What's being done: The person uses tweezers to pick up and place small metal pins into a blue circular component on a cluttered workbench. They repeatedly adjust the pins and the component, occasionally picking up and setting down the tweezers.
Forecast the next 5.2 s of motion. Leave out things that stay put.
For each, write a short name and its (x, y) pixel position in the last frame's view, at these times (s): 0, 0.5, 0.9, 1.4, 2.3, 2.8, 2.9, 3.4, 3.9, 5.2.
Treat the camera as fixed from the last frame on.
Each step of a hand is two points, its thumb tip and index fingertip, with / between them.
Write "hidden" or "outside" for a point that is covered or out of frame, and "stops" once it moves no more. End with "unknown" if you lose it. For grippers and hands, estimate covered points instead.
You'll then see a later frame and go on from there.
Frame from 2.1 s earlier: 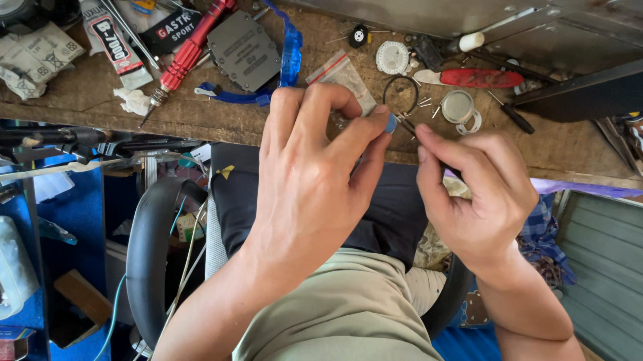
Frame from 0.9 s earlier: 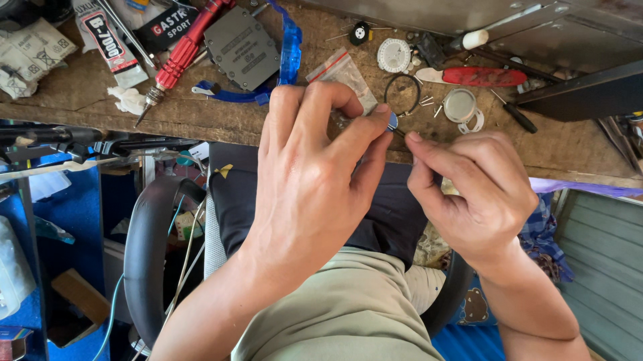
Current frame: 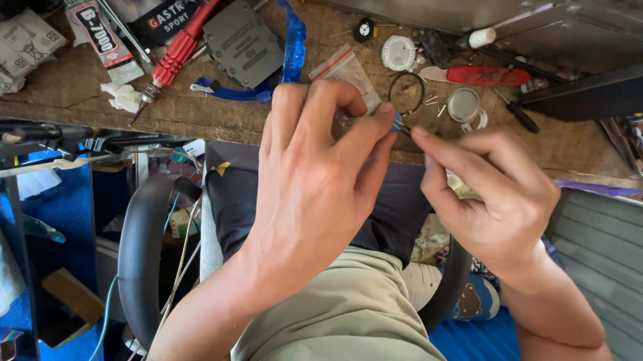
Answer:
blue round watch dial: (396, 121) (398, 120) (397, 119) (398, 121) (402, 132) (400, 126) (400, 126) (405, 123) (414, 123) (445, 136)
black tweezers: (410, 132) (408, 133) (408, 133) (405, 132) (414, 130) (420, 130) (432, 126) (476, 150) (484, 157) (535, 175)
left hand: (387, 128)/(385, 110) (387, 126)/(387, 110) (387, 121)/(384, 114) (388, 126)/(385, 112) (392, 133)/(392, 120) (391, 128)/(393, 114) (389, 128)/(389, 115) (395, 130)/(402, 109) (395, 135)/(408, 107) (447, 176)/(464, 156)
right hand: (439, 143)/(420, 133) (443, 139)/(416, 133) (446, 138)/(414, 136) (443, 145)/(411, 134) (438, 151)/(412, 135) (453, 140)/(429, 129) (457, 138)/(445, 122) (473, 146)/(468, 131) (473, 153)/(471, 140) (518, 165)/(527, 146)

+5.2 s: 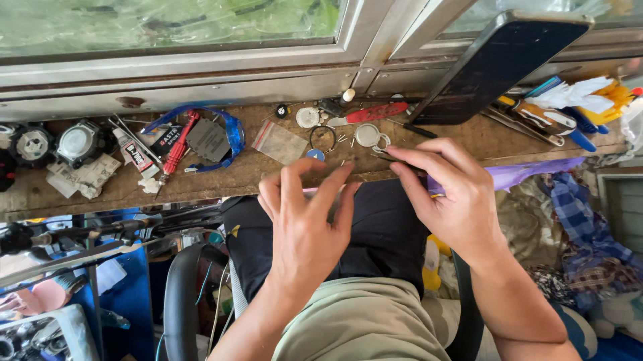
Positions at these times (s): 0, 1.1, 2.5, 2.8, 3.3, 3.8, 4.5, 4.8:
black tweezers: (407, 165) (404, 172) (374, 199) (375, 198) (380, 193) stops
tiny metal pin (watch hand): (343, 163) hidden (352, 190) (355, 189) (355, 182) (357, 185) stops
left hand: (353, 183)/(352, 166) (348, 180)/(343, 162) (341, 189)/(344, 192) (344, 192)/(347, 192) (349, 187)/(339, 169) (349, 190)/(349, 190) (349, 192)/(353, 188) (350, 191)/(354, 187)
right hand: (395, 162)/(390, 149) (386, 167)/(380, 152) (371, 206)/(368, 194) (371, 202)/(369, 195) (375, 193)/(375, 189) (370, 197)/(371, 192) (375, 200)/(377, 189) (376, 196)/(377, 189)

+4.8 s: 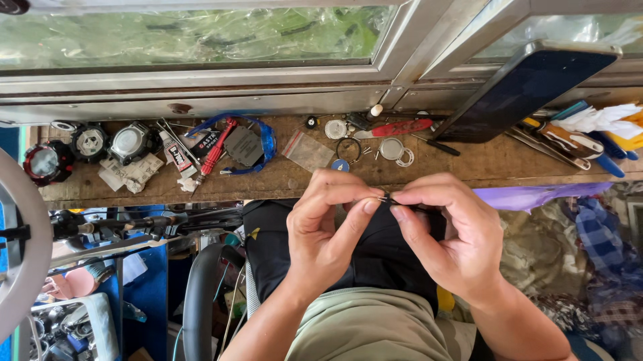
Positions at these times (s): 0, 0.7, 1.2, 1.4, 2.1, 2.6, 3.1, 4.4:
black tweezers: (405, 206) (403, 203) (416, 192) (408, 182) (385, 171) (378, 177) stops
tiny metal pin (watch hand): (383, 199) (379, 199) (377, 178) (375, 168) (342, 167) stops
left hand: (374, 201)/(378, 198) (371, 199)/(373, 195) (351, 179)/(327, 155) (353, 180)/(324, 158) (342, 183)/(330, 151) (337, 182)/(331, 164) stops
right hand: (398, 207)/(399, 200) (395, 206)/(396, 202) (396, 184)/(393, 183) (392, 172)/(391, 170) (366, 171)/(362, 171) (361, 179)/(352, 173) stops

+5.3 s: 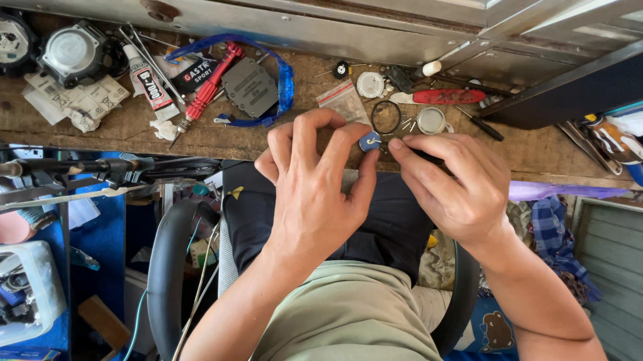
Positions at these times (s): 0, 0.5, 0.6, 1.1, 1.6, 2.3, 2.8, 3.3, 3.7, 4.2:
blue round watch dial: (370, 141) (373, 142) (374, 142) (377, 142) (383, 143) stops
black tweezers: (426, 156) (432, 156) (433, 157) (436, 157) (441, 159) (433, 156) (439, 163) (440, 164) (439, 164) (435, 161)
left hand: (372, 151)/(368, 135) (374, 152)/(374, 135) (374, 152)/(374, 135) (383, 144)/(379, 140) (374, 141)/(379, 140) (371, 139)/(377, 134) (376, 141)/(379, 137) stops
right hand: (400, 152)/(394, 146) (405, 151)/(398, 143) (407, 153)/(399, 144) (406, 154)/(401, 145) (409, 153)/(404, 144) (415, 148)/(418, 145) (407, 156)/(411, 155) (403, 153)/(406, 152) (403, 152)/(405, 151) (405, 149)/(402, 148)

